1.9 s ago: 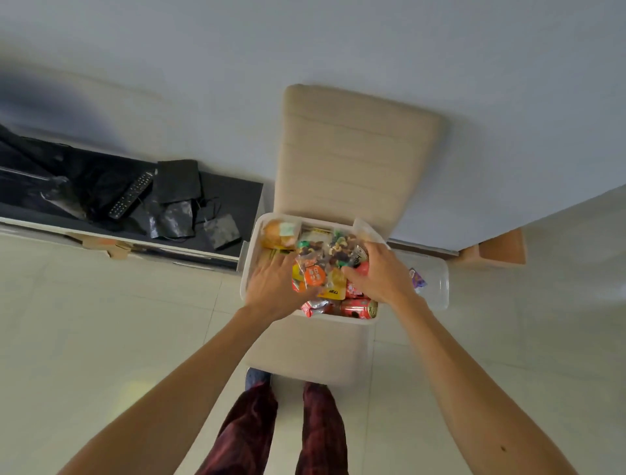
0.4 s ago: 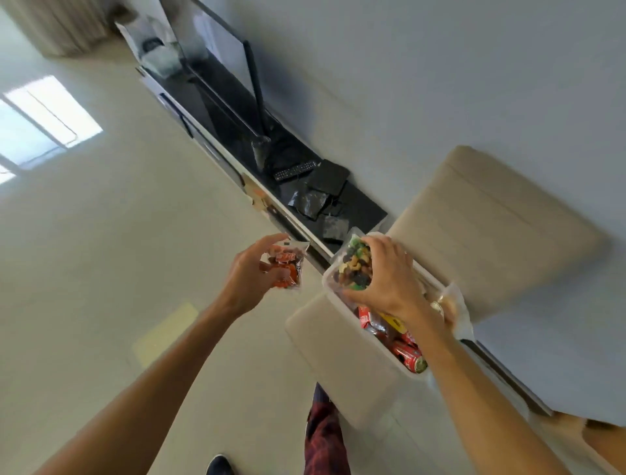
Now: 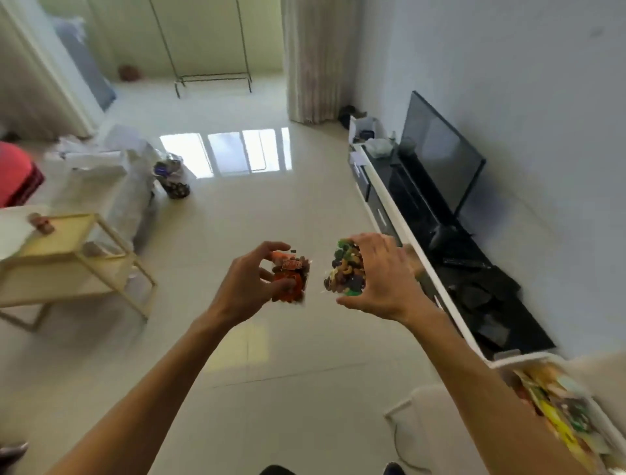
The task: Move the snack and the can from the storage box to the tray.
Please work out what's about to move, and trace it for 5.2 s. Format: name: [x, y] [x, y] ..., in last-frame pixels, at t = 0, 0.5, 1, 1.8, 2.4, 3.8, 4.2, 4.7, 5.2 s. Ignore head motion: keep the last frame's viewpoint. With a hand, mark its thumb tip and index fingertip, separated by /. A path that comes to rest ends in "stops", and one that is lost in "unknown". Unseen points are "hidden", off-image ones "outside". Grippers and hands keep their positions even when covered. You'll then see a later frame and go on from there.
small orange snack packet: [291, 277] outside outside outside outside hidden hidden hidden hidden
clear packet of mixed nuts: [345, 269] [64, 241] outside outside outside hidden hidden hidden hidden
left hand: [292, 283]/[289, 250] outside outside outside outside outside outside/[8, 166] [95, 277]/[170, 248] [332, 308]/[387, 287]
right hand: [336, 299]/[348, 241] [59, 274]/[50, 214] outside outside outside outside outside [66, 361]/[103, 410] [345, 394]/[421, 440]

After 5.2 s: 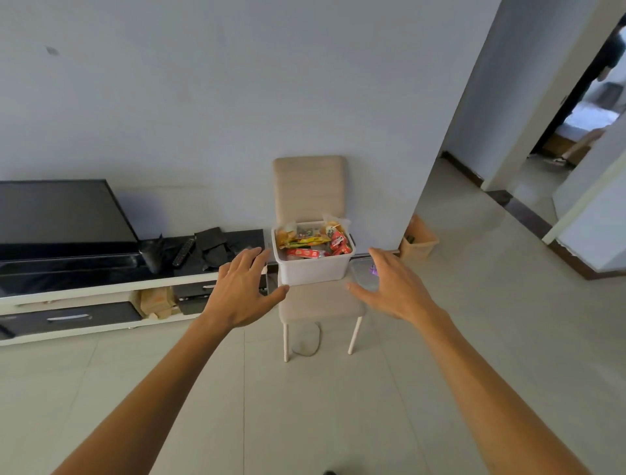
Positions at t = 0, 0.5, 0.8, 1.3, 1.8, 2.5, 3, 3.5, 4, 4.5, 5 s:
clear packet of mixed nuts: hidden [305, 231] [305, 231] [305, 231] [304, 230] [311, 219] [307, 190] [237, 281] outside hidden hidden
yellow and white snack pouch: hidden [310, 240] [310, 240] [310, 240] [310, 240] [309, 220] [287, 201] [262, 326] hidden hidden hidden
left hand: [288, 284]/[272, 249] [299, 218]/[285, 202] [300, 207]/[290, 197] [296, 215]/[286, 209] [310, 241]/[307, 237] [303, 225]/[303, 223] [280, 207]/[278, 207] [223, 335]/[209, 344] unknown
right hand: [346, 284]/[365, 248] [330, 209]/[341, 193] [324, 203]/[331, 191] [315, 209]/[318, 202] [303, 231]/[303, 225] [311, 216]/[313, 218] [312, 193]/[305, 187] [253, 286]/[222, 277] outside unknown

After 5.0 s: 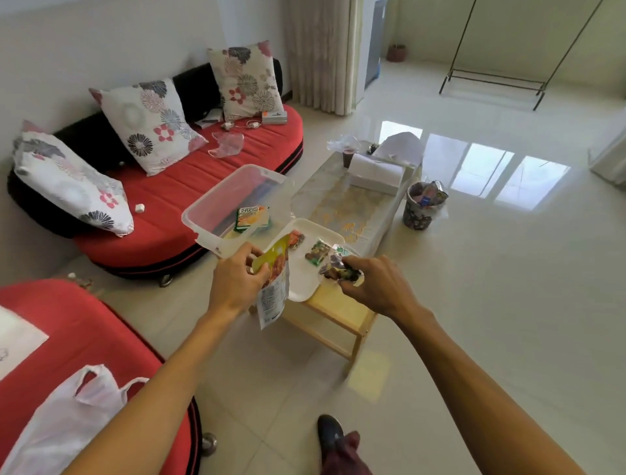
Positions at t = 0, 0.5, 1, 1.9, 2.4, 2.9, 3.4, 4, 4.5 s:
clear packet of mixed nuts: [341, 269] [310, 237] [306, 249] hidden hidden hidden hidden hidden hidden
yellow and white snack pouch: [273, 280] [278, 243] [298, 236] [295, 244] stops
left hand: [270, 264]/[264, 258] [282, 226]/[277, 224] [309, 232]/[297, 229] [378, 216]/[405, 184] unknown
right hand: [340, 279]/[340, 269] [312, 242]/[314, 239] [306, 258]/[307, 246] [425, 252]/[507, 254] unknown

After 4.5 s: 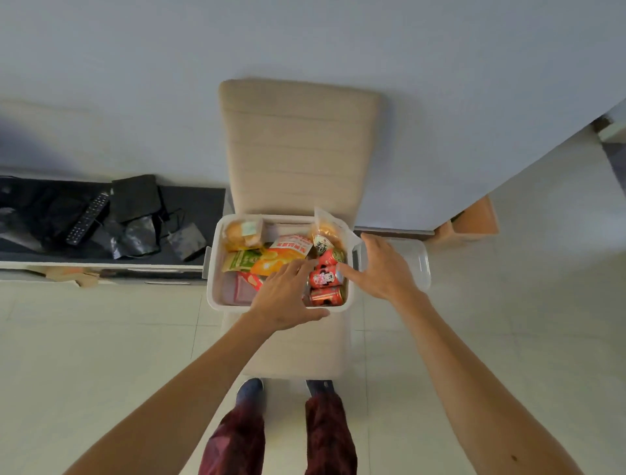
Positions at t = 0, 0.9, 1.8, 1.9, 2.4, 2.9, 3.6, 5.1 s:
red can with silver lid: [326, 277] [321, 261] hidden hidden hidden hidden hidden hidden
clear packet of sliced bread: [331, 233] [327, 211] hidden hidden hidden hidden hidden hidden
left hand: [330, 310]/[315, 259] [335, 270]/[316, 248] unknown
right hand: [336, 264]/[361, 237] [344, 213]/[344, 205] unknown

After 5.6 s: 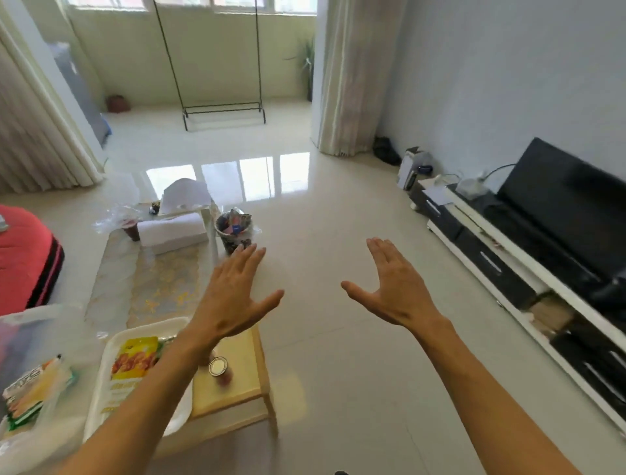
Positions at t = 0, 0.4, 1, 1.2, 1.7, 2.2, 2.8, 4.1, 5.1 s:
orange-yellow dried fruit pouch: hidden hidden outside outside outside outside outside outside [430, 447]
left hand: [283, 289]/[263, 245] [620, 366]/[596, 287] outside outside outside outside outside outside outside
right hand: [342, 281]/[369, 235] outside unknown

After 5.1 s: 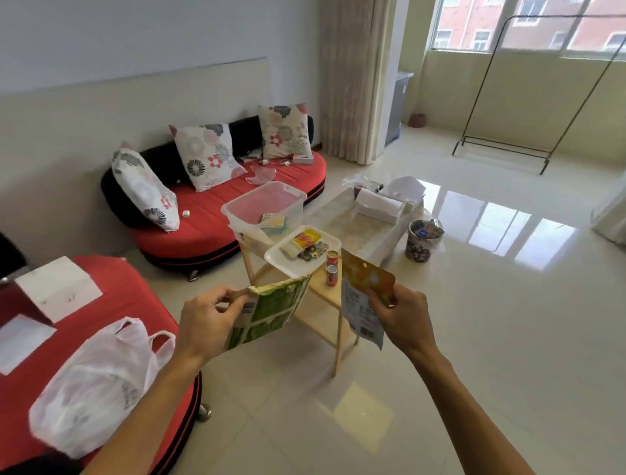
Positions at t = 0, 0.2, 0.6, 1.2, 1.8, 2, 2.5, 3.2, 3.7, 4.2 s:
flat green snack packet: [268, 310] [250, 266] [245, 203] [256, 184] [265, 212] [266, 216] [266, 216] hidden hidden hidden
orange-yellow dried fruit pouch: [365, 298] [329, 259] [298, 220] [296, 213] [294, 241] [290, 241] [290, 241] hidden hidden hidden
left hand: [247, 300]/[245, 300] [230, 255]/[230, 257] [230, 194]/[230, 196] [246, 176]/[245, 178] [256, 198]/[257, 197] [259, 193]/[259, 186] [286, 163]/[302, 152] [344, 327]/[432, 317] outside unknown
right hand: [368, 289]/[373, 298] [331, 250]/[335, 256] [299, 212]/[303, 219] [297, 207]/[296, 208] [296, 231]/[308, 230] [295, 221]/[316, 216] [300, 180]/[333, 175] [316, 440]/outside unknown

